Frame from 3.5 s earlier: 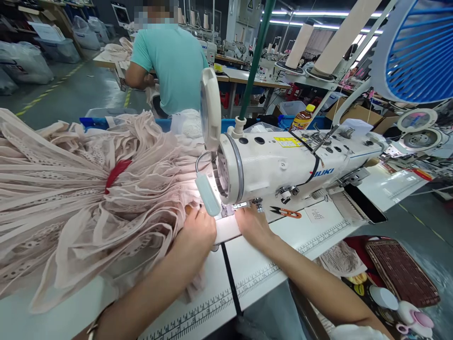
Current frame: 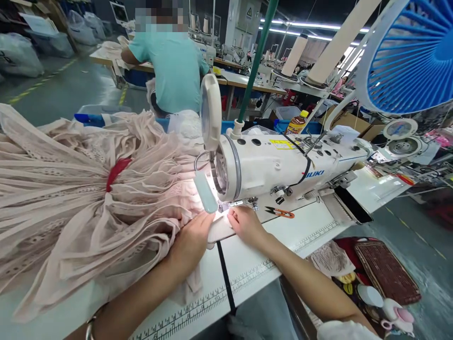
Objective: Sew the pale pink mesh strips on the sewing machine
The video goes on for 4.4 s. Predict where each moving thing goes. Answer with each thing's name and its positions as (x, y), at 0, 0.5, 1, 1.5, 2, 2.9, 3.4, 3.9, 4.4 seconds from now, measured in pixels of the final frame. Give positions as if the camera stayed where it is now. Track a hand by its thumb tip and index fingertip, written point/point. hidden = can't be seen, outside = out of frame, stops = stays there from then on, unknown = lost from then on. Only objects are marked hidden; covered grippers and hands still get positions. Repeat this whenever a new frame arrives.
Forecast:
pale pink mesh garment piece: (191, 215) (197, 223) (196, 223) (196, 222) (195, 222) (193, 220) (193, 219) (188, 209) (189, 209)
small pale pink fabric patch: (222, 227) (226, 226) (226, 225) (228, 224) (230, 223) (230, 224) (229, 225) (223, 227) (223, 227)
left hand: (205, 227)/(218, 216) (215, 237)/(225, 222) (214, 232)/(224, 221) (222, 234)/(229, 222) (220, 232)/(227, 219) (216, 228)/(226, 215) (215, 227)/(227, 214) (210, 216)/(214, 221) (209, 221)/(218, 219)
right hand: (230, 214)/(231, 221) (230, 215)/(230, 221) (227, 223)/(222, 220) (234, 218)/(225, 217) (237, 218)/(222, 213) (236, 215)/(223, 216) (235, 214)/(225, 215) (234, 221)/(221, 217) (234, 220)/(221, 218)

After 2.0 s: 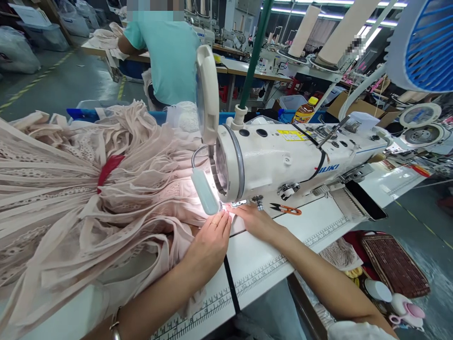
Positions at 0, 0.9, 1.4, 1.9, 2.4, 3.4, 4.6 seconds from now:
pale pink mesh garment piece: (196, 221) (194, 219) (194, 219) (189, 208) stops
left hand: (223, 232)/(230, 217) (219, 227)/(229, 213) (218, 227)/(230, 212) (212, 215)/(216, 219) (211, 220)/(221, 217) unknown
right hand: (241, 216)/(224, 211) (239, 213)/(226, 213) (238, 212)/(227, 212) (238, 218)/(224, 215) (237, 218)/(224, 216) (244, 213)/(230, 214) (238, 220)/(226, 225)

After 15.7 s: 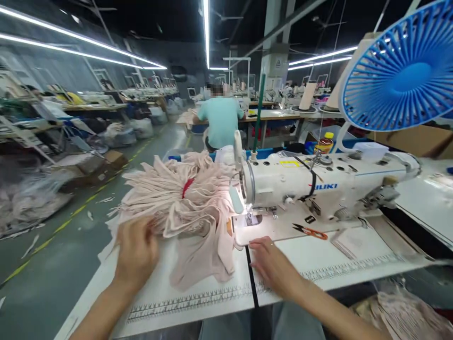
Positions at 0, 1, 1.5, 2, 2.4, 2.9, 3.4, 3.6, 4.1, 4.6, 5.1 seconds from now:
bundle of pale pink mesh pieces with red tie: (180, 196) (143, 231) (160, 220) stops
pale pink mesh garment piece: hidden (225, 265) (224, 259) (234, 227) (230, 230) (225, 229) (233, 228) (226, 222) (239, 231) (227, 219) (231, 229)
small pale pink fabric patch: hidden hidden hidden hidden (340, 236) (342, 238) (268, 232) (258, 232) (261, 233) (250, 235) (255, 234)
left hand: (151, 227)/(158, 214) (183, 218)/(179, 226) (206, 242)/(217, 229) (240, 260)/(249, 249) (240, 241)/(241, 245) (233, 240)/(236, 237) (246, 240)/(248, 243) (233, 235)/(237, 234) (248, 245)/(254, 235) (238, 231)/(248, 224) (244, 242)/(253, 231)
right hand: (254, 258)/(248, 248) (242, 259)/(233, 261) (248, 254)/(254, 259) (253, 229)/(253, 228) (340, 238)/(344, 240) (343, 235)/(347, 240) (273, 222)/(272, 226) (268, 220)/(268, 218) (268, 229)/(266, 233) (255, 224)/(255, 229) (256, 223)/(257, 230)

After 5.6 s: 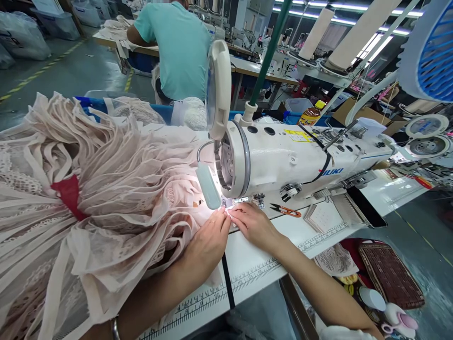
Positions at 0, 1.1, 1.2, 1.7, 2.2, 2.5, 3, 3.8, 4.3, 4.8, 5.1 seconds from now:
pale pink mesh garment piece: (200, 217) (198, 217) (198, 216) (196, 216) (196, 216) (189, 204) stops
left hand: (219, 227)/(229, 216) (222, 226)/(230, 212) (222, 226)/(230, 211) (222, 222)/(229, 209) (221, 222)/(229, 208) (210, 215)/(217, 215) (212, 215)/(218, 218) (216, 219)/(226, 218) (221, 221)/(224, 223) (214, 218)/(224, 214) (214, 217)/(222, 214)
right hand: (232, 218)/(227, 217) (240, 210)/(224, 207) (239, 210)/(224, 206) (236, 210)/(225, 207) (235, 209)/(226, 206) (240, 213)/(228, 212) (242, 217)/(225, 212) (244, 211)/(230, 212) (243, 213)/(229, 218) (239, 218)/(225, 222) (241, 217)/(225, 220)

